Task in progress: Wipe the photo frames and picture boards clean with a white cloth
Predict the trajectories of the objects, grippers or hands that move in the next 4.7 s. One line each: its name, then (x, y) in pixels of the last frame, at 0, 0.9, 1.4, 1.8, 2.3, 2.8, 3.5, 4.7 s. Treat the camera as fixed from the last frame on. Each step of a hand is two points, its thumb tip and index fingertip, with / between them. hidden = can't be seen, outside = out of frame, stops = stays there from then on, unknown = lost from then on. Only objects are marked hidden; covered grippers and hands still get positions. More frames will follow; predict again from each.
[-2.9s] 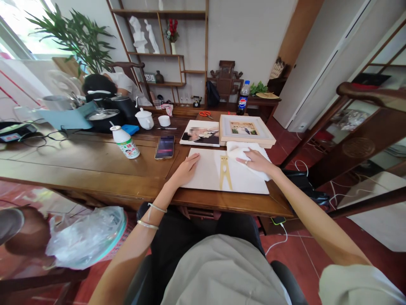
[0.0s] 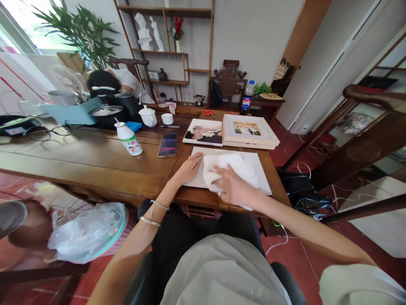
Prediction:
white cloth: (228, 173) (219, 187) (213, 155) (239, 158) (262, 187) (251, 159) (252, 165) (243, 175)
right hand: (220, 192)/(213, 189) (205, 206)/(199, 198) (201, 150)/(201, 150) (227, 154)/(226, 156) (261, 198)/(258, 197) (239, 162)/(238, 159) (236, 166)/(236, 166) (233, 186)/(228, 188)

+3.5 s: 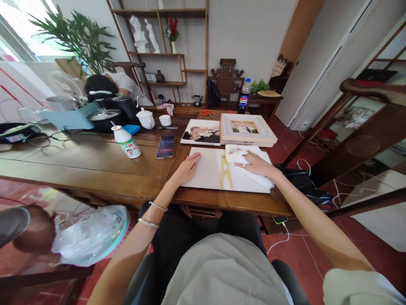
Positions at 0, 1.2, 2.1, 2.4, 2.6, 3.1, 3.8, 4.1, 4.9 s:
white cloth: (249, 163) (240, 173) (223, 188) (224, 169) (224, 158) (220, 183) (220, 184) (226, 163) (227, 167)
right hand: (233, 164)/(234, 165) (230, 184)/(227, 187) (215, 204)/(214, 205) (212, 172)/(211, 173) (209, 161)/(207, 160) (210, 194)/(207, 192) (207, 198)/(206, 199) (211, 165)/(216, 164) (217, 172)/(213, 167)

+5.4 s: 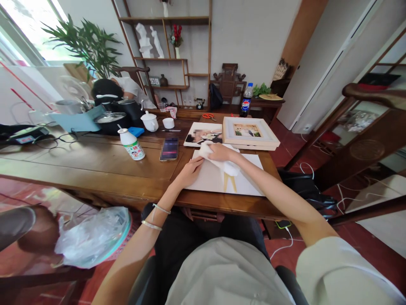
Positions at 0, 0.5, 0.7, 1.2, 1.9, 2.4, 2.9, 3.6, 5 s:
white cloth: (220, 156) (259, 167) (261, 185) (236, 163) (256, 172) (247, 166) (245, 167) (282, 165) (256, 172)
dark bridal picture board with white back: (229, 172) (229, 172) (229, 172) (229, 172) (228, 173) (227, 168) (233, 162) (240, 159) (194, 184)
left hand: (201, 165)/(207, 161) (201, 165)/(207, 160) (201, 165)/(207, 160) (199, 161)/(203, 155) (196, 168)/(193, 162) (184, 155)/(187, 152) (176, 147)/(184, 141) (208, 207)/(212, 185) (177, 205)/(168, 193)
right hand: (210, 156)/(209, 155) (255, 170)/(252, 168) (262, 195)/(259, 188) (224, 164)/(222, 163) (249, 177)/(247, 177) (239, 181)/(239, 184) (239, 184)/(234, 186) (259, 149)/(253, 141) (201, 150)/(198, 134)

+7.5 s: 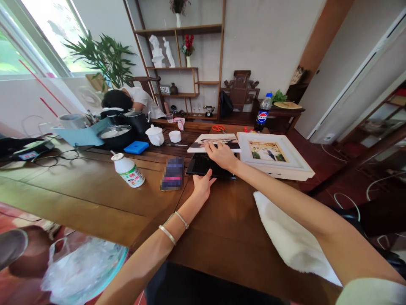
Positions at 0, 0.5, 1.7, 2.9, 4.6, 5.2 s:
white cloth: (293, 236) (293, 236) (293, 236) (293, 236) (317, 243) (358, 220)
white couple portrait board: (215, 143) (214, 152) stops
wooden frame with golden wedding photo: (268, 152) (268, 152) (268, 152) (264, 156) (240, 187) (259, 230)
left hand: (212, 170)/(205, 168) (214, 169)/(211, 167) (210, 169)/(213, 169) (216, 172)/(210, 181) (199, 199)/(203, 195) (214, 229)/(213, 225)
right hand: (213, 150)/(206, 144) (211, 162)/(205, 155) (214, 165)/(208, 161) (294, 161)/(296, 165) (303, 278)/(291, 262) (390, 259)/(393, 261)

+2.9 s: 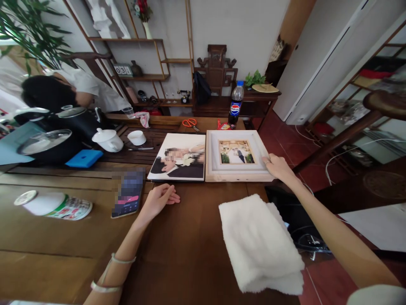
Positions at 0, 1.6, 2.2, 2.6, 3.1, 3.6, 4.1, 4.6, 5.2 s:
white cloth: (260, 244) (271, 246) (305, 228) (256, 224) (253, 214) (269, 209) (253, 203) (247, 225) (235, 265)
wooden frame with golden wedding photo: (236, 152) (199, 211) (215, 259) (212, 249) (211, 238) (212, 234) stops
left hand: (178, 184)/(176, 192) (145, 237)/(156, 223) (162, 271)/(167, 259) (172, 268)/(174, 250) (173, 244)/(167, 217) (180, 234)/(192, 217) (171, 232)/(191, 215) (174, 231)/(191, 215) (183, 232)/(192, 212)
right hand: (263, 158)/(265, 162) (257, 288)/(248, 274) (326, 278)/(327, 282) (256, 263)/(251, 261) (252, 245)/(244, 243) (271, 248)/(266, 258) (253, 229)/(236, 219) (245, 264)/(224, 250) outside

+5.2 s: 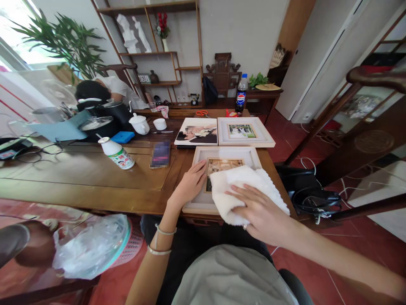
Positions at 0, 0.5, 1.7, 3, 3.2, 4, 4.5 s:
white cloth: (246, 194) (246, 175) (237, 159) (248, 186) (245, 181) (242, 196) (247, 160)
right hand: (248, 218)/(229, 213) (248, 197)/(229, 190) (245, 173)/(232, 164) (243, 204)/(228, 201) (239, 201)/(224, 194) (229, 220)/(215, 213) (242, 172)/(232, 164)

